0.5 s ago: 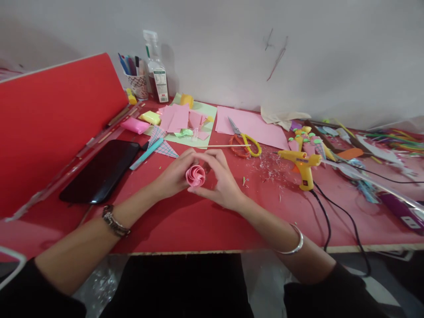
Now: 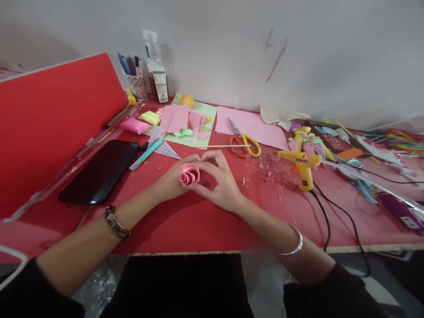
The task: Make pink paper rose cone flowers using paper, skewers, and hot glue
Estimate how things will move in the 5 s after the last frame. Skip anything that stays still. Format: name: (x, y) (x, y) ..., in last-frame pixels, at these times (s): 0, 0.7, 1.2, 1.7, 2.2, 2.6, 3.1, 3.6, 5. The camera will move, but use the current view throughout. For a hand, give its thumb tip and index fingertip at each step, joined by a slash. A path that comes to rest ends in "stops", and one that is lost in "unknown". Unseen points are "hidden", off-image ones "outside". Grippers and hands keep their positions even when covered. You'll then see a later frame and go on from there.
pink paper rose cone: (189, 175) (205, 159) (220, 147) (201, 156) (201, 160) (202, 163) (202, 164) (202, 164) (199, 153)
right hand: (188, 185)/(188, 171) (201, 166)/(200, 169) (210, 158)/(205, 160) (203, 169)/(199, 160) (204, 171)/(198, 161) (203, 172)/(198, 161) (202, 172)/(196, 164) (202, 172)/(196, 163) (206, 163)/(199, 154)

